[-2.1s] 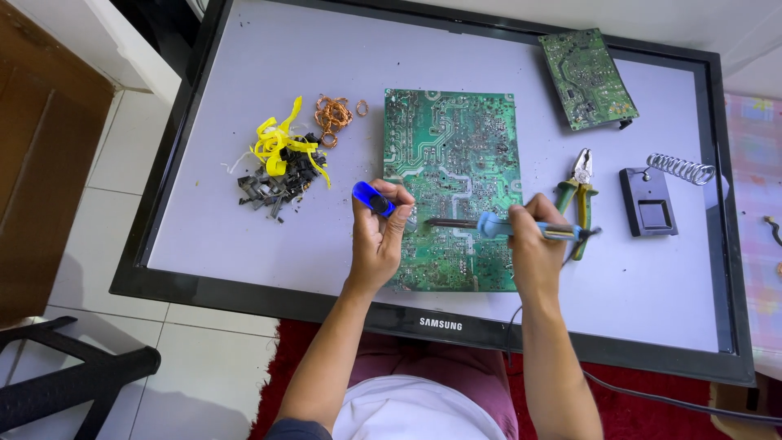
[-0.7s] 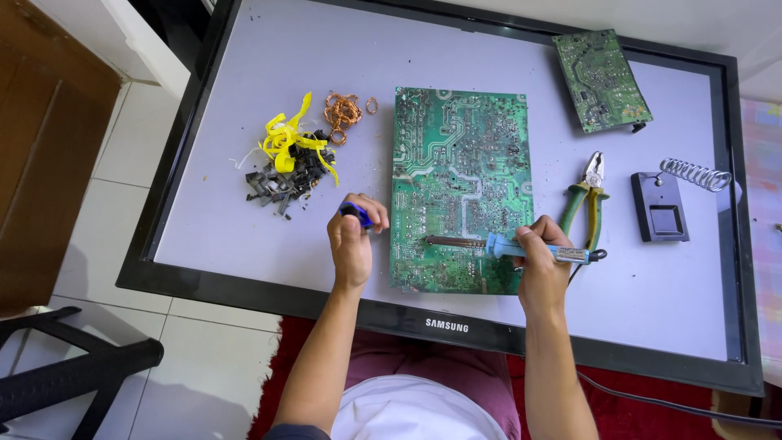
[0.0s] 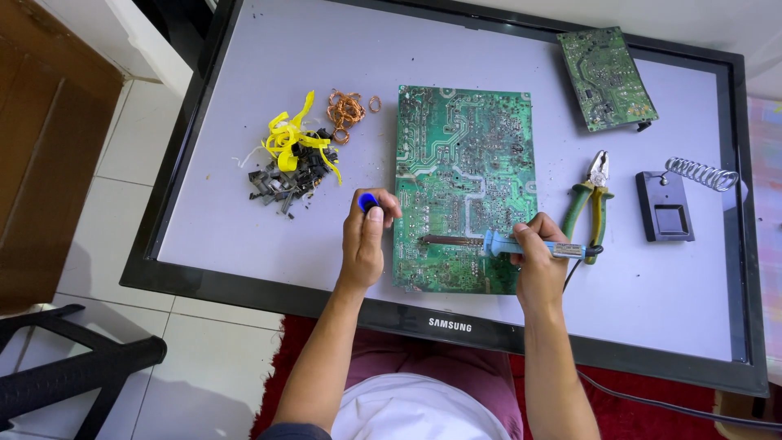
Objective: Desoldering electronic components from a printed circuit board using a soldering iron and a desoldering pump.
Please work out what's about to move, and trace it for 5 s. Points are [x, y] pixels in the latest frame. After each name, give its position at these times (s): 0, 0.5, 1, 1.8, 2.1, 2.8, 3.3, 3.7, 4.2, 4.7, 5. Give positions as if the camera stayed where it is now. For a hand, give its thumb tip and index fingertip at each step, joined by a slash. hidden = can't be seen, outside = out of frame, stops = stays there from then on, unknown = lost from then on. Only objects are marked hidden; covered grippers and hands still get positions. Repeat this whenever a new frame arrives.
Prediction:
soldering iron with light blue handle: [499, 244] [489, 238] [462, 221] [512, 248] [515, 251] [494, 236] [485, 239] [480, 247] [473, 257] [494, 260] [499, 261]
blue desoldering pump: [371, 208] [382, 209] [358, 210] [379, 215] [388, 219] [346, 211] [365, 211] [366, 202] [351, 202] [378, 197] [386, 196]
left hand: [376, 207]/[392, 208] [388, 211]/[404, 206] [368, 210]/[376, 196] [403, 218]/[392, 201] [411, 221]/[404, 211] [358, 208]/[354, 203] [368, 206]/[386, 227] [373, 200]/[387, 200] [355, 197]/[368, 198] [387, 195]/[399, 195] [397, 193]/[408, 193]
right hand: [518, 226]/[525, 246] [509, 219]/[513, 243] [482, 197]/[485, 219] [540, 230]/[540, 255] [543, 233]/[542, 256] [516, 219]/[513, 240] [503, 228]/[504, 246] [489, 244]/[499, 254] [475, 266]/[485, 271] [504, 264]/[511, 269] [511, 261]/[519, 270]

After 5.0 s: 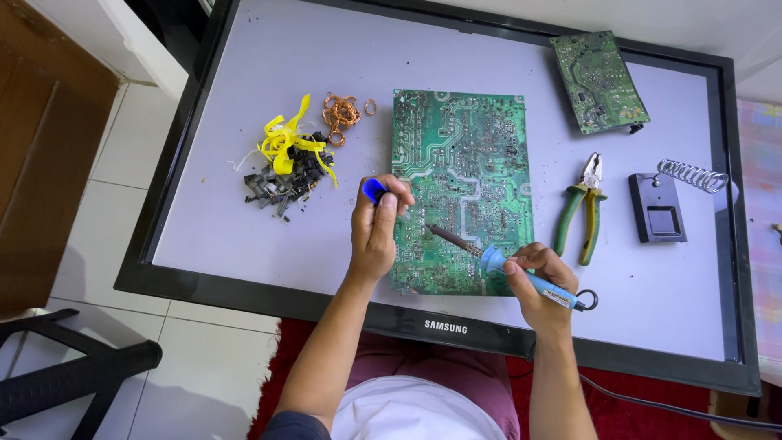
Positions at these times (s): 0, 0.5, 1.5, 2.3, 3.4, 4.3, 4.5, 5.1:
soldering iron with light blue handle: [495, 260] [512, 249] [485, 236] [468, 252] [512, 246] [495, 239] [488, 241] [463, 219]
blue desoldering pump: [381, 197] [378, 200] [371, 204] [341, 198] [403, 185] [354, 199] [355, 198] [363, 199]
left hand: [392, 194]/[403, 194] [401, 198]/[398, 190] [375, 199]/[392, 219] [337, 189]/[355, 183] [422, 184]/[421, 175] [368, 193]/[366, 189] [370, 195]/[371, 192] [356, 187]/[383, 211]
right hand: [506, 261]/[514, 269] [532, 239]/[537, 254] [499, 225]/[503, 242] [466, 259]/[480, 271] [531, 234]/[537, 249] [510, 230]/[515, 244] [499, 238]/[509, 245] [466, 223]/[479, 228]

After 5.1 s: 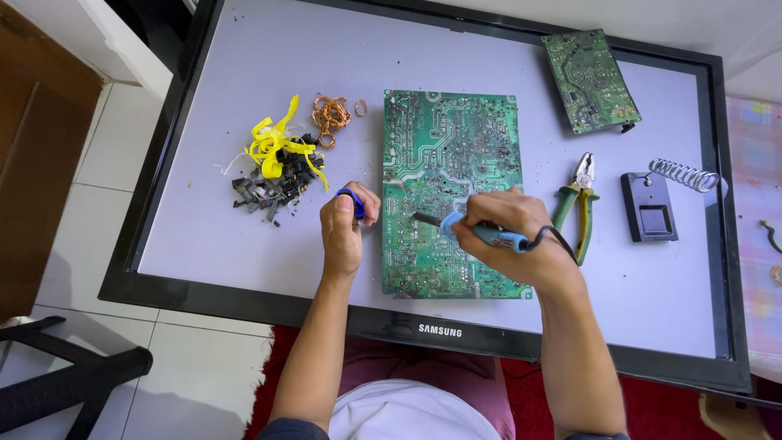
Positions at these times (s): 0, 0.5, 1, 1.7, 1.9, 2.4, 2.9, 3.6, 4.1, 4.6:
soldering iron with light blue handle: [456, 226] [454, 199] [457, 193] [464, 208] [459, 210] [481, 236] [491, 258] [494, 244] [483, 245] [482, 242]
blue desoldering pump: [354, 205] [350, 201] [342, 199] [357, 192] [366, 190] [380, 194] [385, 194] [336, 196] [344, 210] [362, 189]
left hand: [346, 193]/[374, 217] [355, 202]/[372, 203] [340, 194]/[356, 193] [369, 192]/[370, 179] [395, 191]/[375, 171] [403, 193]/[393, 182] [409, 193]/[399, 187] [355, 189]/[346, 188] [336, 201]/[364, 223] [365, 191]/[384, 187]
right hand: [459, 230]/[472, 236] [437, 201]/[454, 203] [434, 190]/[452, 201] [450, 195]/[465, 206] [469, 194]/[481, 206] [494, 223]/[501, 248] [506, 247]/[518, 278] [515, 229]/[516, 254] [503, 228]/[505, 254] [504, 229]/[505, 254]

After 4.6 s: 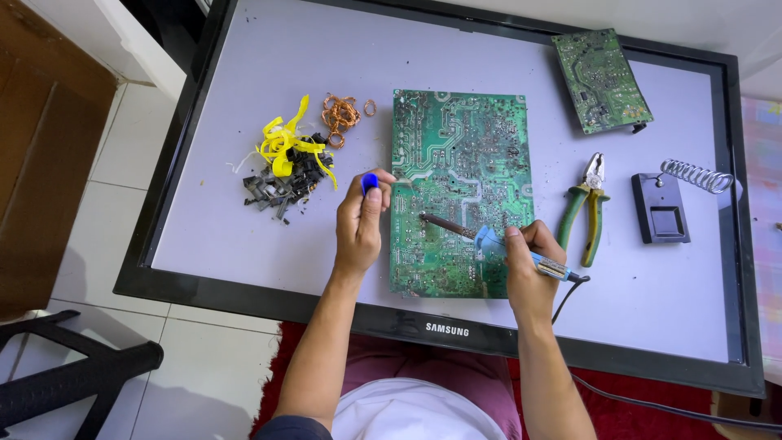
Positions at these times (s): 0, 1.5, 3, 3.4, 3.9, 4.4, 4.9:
soldering iron with light blue handle: [491, 241] [506, 255] [503, 240] [499, 240] [487, 250] [468, 264] [467, 264]
blue desoldering pump: [371, 187] [391, 187] [348, 199] [366, 203] [369, 192] [356, 193] [345, 192]
left hand: [374, 189]/[394, 185] [413, 190]/[405, 173] [325, 195]/[363, 203] [366, 198]/[381, 219] [373, 194]/[389, 199] [355, 190]/[374, 186] [338, 188]/[356, 177]
right hand: [513, 228]/[514, 252] [532, 244]/[532, 272] [526, 227]/[525, 249] [516, 229]/[522, 248] [488, 253]/[502, 263] [463, 275]/[474, 289] [464, 272]/[472, 288]

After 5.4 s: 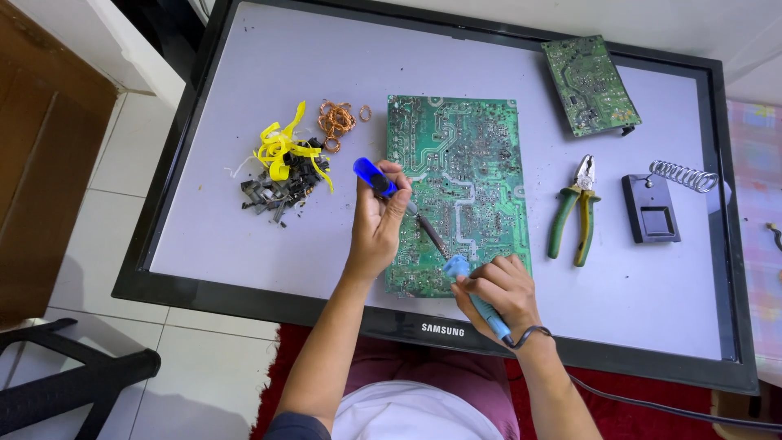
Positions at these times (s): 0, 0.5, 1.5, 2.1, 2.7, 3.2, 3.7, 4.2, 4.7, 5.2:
soldering iron with light blue handle: [459, 269] [483, 267] [492, 246] [477, 248] [465, 254] [483, 252] [491, 261] [507, 260] [512, 243] [511, 241]
blue desoldering pump: [382, 186] [392, 187] [356, 198] [372, 202] [376, 194] [357, 195] [394, 192] [407, 199] [345, 197] [375, 204]
left hand: [406, 191]/[400, 174] [414, 193]/[409, 179] [350, 194]/[375, 199] [370, 194]/[387, 219] [380, 197]/[396, 203] [387, 201]/[378, 181] [418, 197]/[412, 182] [426, 204]/[427, 200] [352, 194]/[363, 192] [375, 198]/[390, 223]
right hand: [454, 280]/[463, 292] [491, 265]/[500, 279] [512, 233]/[512, 252] [476, 252]/[492, 262] [462, 269]/[473, 274] [492, 252]/[499, 259] [493, 265]/[502, 266] [518, 254]/[525, 265] [530, 236]/[533, 247] [527, 233]/[531, 247]

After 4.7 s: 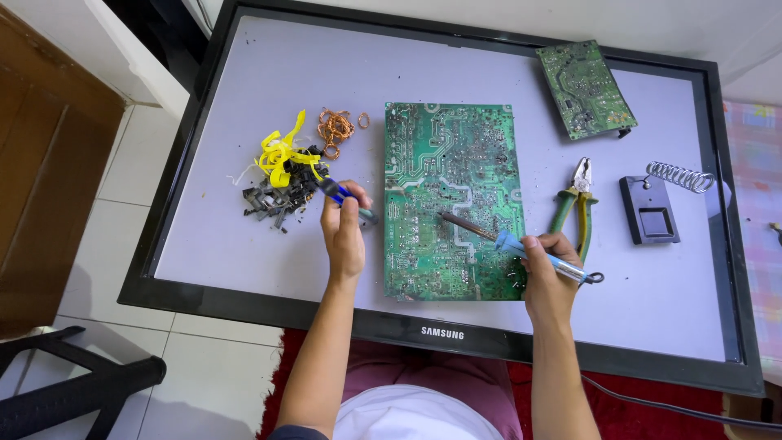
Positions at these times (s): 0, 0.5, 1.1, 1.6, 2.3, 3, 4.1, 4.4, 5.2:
soldering iron with light blue handle: [511, 244] [510, 242] [513, 244] [504, 235] [506, 227] [486, 213] [490, 200] [480, 215] [481, 207]
blue desoldering pump: [345, 199] [374, 207] [362, 191] [356, 192] [357, 193] [355, 192] [350, 191] [351, 190] [345, 209]
left hand: [351, 196]/[362, 195] [374, 200]/[389, 225] [365, 194]/[384, 198] [357, 195]/[376, 198] [358, 195]/[379, 199] [354, 193]/[374, 197] [351, 192]/[370, 194] [349, 192]/[370, 195] [340, 209]/[360, 207]
right hand: [528, 237]/[532, 248] [526, 234]/[530, 248] [535, 231]/[535, 249] [523, 226]/[527, 241] [519, 210]/[525, 224] [498, 195]/[503, 213] [504, 181]/[511, 200] [478, 216]/[489, 216] [489, 196]/[499, 210]

